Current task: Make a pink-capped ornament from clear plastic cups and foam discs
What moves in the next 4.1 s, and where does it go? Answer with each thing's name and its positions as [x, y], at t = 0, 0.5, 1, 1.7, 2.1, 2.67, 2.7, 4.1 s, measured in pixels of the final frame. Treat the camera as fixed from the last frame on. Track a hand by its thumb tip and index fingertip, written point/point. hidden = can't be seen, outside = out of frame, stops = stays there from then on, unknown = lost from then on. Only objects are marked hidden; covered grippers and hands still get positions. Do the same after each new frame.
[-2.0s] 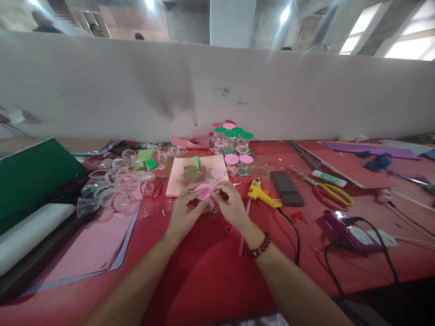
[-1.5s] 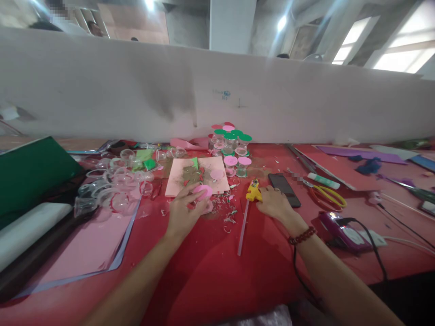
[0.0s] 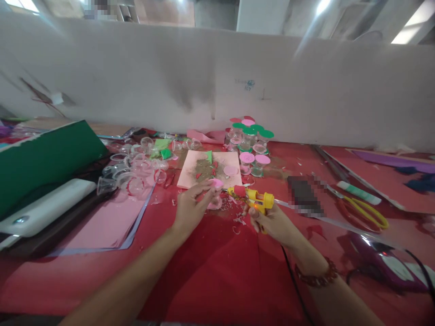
left hand: [214, 190]/[217, 189] [217, 198]/[218, 187] [219, 194]/[216, 184] [219, 193]/[216, 185] [219, 193]/[216, 185] [220, 193]/[216, 185] [220, 193]/[216, 184] [215, 190]/[212, 177]
right hand: [248, 208]/[252, 224] [248, 207]/[251, 220] [247, 208]/[252, 223] [243, 211]/[249, 220] [244, 210]/[253, 223] [247, 207]/[257, 222] [247, 207]/[257, 221] [251, 198]/[253, 210]

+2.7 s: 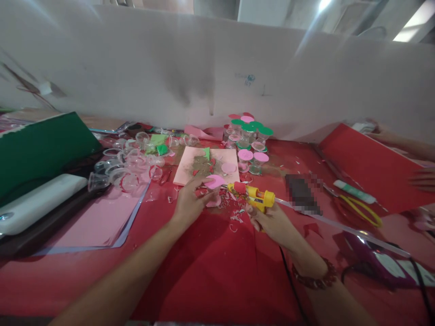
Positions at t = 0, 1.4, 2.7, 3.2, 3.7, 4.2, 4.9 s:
yellow hot glue gun: [256, 196] [258, 192] [273, 209] stops
left hand: [217, 191]/[213, 182] [212, 187]/[209, 174] [214, 202]/[214, 178] [213, 200]/[216, 176] [206, 195]/[211, 180] [173, 173]/[178, 166] [209, 193]/[214, 188]
right hand: [245, 205]/[254, 220] [249, 196]/[251, 208] [235, 187]/[227, 183] [227, 206]/[221, 183] [212, 204]/[214, 191] [212, 203]/[215, 191] [232, 198]/[225, 183]

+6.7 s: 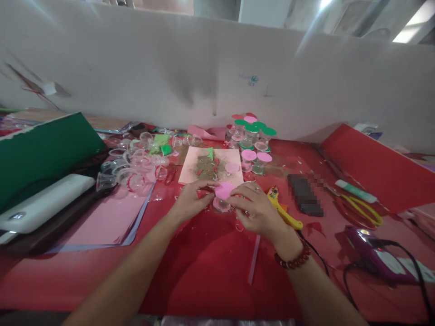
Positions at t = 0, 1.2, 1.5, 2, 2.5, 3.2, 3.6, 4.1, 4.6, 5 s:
left hand: [214, 196]/[221, 188] [221, 193]/[221, 187] [221, 193]/[221, 187] [223, 194]/[222, 187] [221, 195]/[221, 188] [219, 194]/[224, 187] [221, 205]/[234, 200] [219, 202]/[232, 201] [210, 185]/[213, 189] [225, 195]/[226, 181]
right hand: [238, 206]/[226, 206] [239, 205]/[225, 203] [240, 205]/[224, 204] [241, 203]/[223, 201] [245, 199]/[227, 194] [249, 202]/[227, 189] [250, 203]/[226, 194] [242, 201]/[225, 191] [248, 187]/[244, 193] [231, 202]/[222, 190]

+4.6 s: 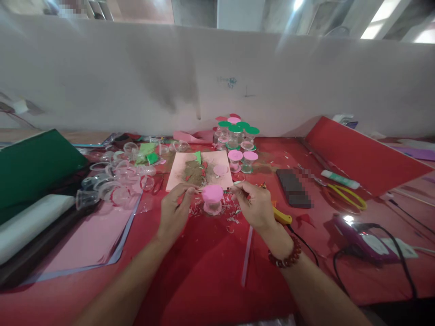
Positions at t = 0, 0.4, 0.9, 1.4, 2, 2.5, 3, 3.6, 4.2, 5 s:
left hand: [194, 190]/[199, 193] [211, 198]/[212, 184] [212, 197]/[212, 184] [204, 190]/[211, 184] [212, 202]/[213, 185] [230, 180]/[230, 166] [233, 158]/[234, 150] [237, 171]/[237, 157] [235, 183]/[235, 172] [226, 213]/[222, 198]
right hand: [233, 187]/[230, 194] [218, 205]/[208, 193] [238, 201]/[216, 197] [232, 202]/[214, 200] [221, 200]/[212, 189] [236, 189]/[234, 194] [236, 197]/[231, 200] [234, 199]/[231, 203] [236, 197]/[231, 197] [228, 192]/[219, 182]

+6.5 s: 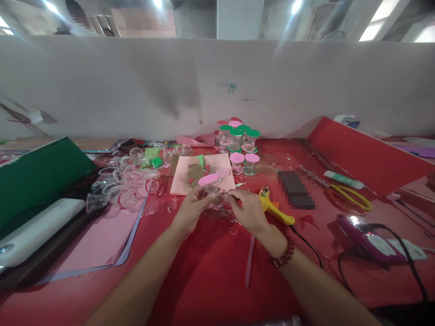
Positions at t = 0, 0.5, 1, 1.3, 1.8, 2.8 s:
clear plastic cup ornament with pink foam cap: [210, 186] [219, 195] [225, 189] [221, 193] stops
left hand: [218, 194]/[216, 186] [227, 206]/[222, 193] [213, 191]/[216, 178] [220, 193]/[218, 184] [220, 195]/[219, 182] [224, 200]/[222, 183]
right hand: [227, 196]/[223, 200] [222, 194]/[220, 180] [229, 188]/[225, 181] [225, 193]/[222, 182] [227, 191]/[225, 184] [225, 191]/[223, 187]

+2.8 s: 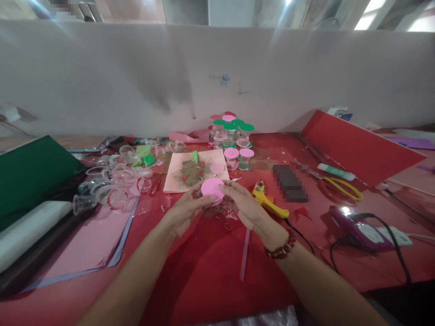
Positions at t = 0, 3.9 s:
clear plastic cup ornament with pink foam cap: [213, 192] [204, 185]
left hand: [217, 197]/[216, 179] [204, 190]/[199, 185]
right hand: [218, 188]/[217, 183] [290, 174]/[285, 165]

